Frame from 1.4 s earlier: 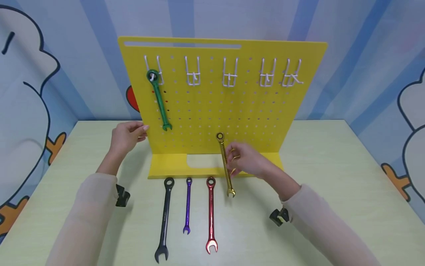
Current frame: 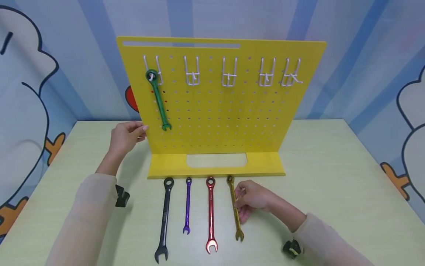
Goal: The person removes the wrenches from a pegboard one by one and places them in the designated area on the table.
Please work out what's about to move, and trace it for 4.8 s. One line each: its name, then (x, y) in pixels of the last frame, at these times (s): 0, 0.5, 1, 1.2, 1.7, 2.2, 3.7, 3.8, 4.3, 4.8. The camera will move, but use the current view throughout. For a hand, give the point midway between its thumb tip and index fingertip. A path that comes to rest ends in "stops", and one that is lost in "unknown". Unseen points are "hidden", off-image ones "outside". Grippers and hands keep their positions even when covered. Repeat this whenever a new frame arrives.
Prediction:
right hand: (232, 198) (234, 197) (236, 188) (236, 182) (231, 175) (221, 164) (187, 137) (185, 135) (177, 126) (171, 117)

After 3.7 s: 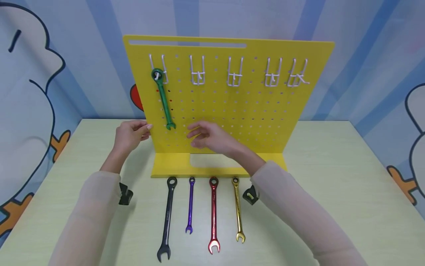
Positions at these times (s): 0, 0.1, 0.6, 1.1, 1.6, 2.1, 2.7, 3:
green wrench: (164, 100) (164, 100) (164, 100) (164, 100) (164, 100) (163, 101) (165, 107) (167, 109)
right hand: (191, 137) (189, 135) (182, 125) (176, 117) (172, 111) stops

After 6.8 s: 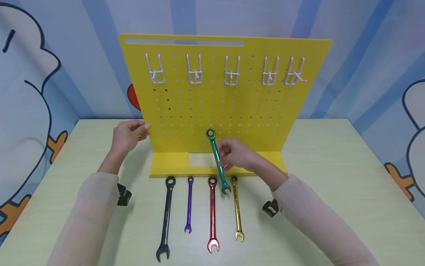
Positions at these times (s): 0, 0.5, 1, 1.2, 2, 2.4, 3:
green wrench: (218, 162) (232, 174) (244, 184) (247, 186) (261, 203) (265, 209) (264, 209)
right hand: (217, 158) (229, 168) (240, 175) (244, 178) (255, 191) (258, 196) (259, 197)

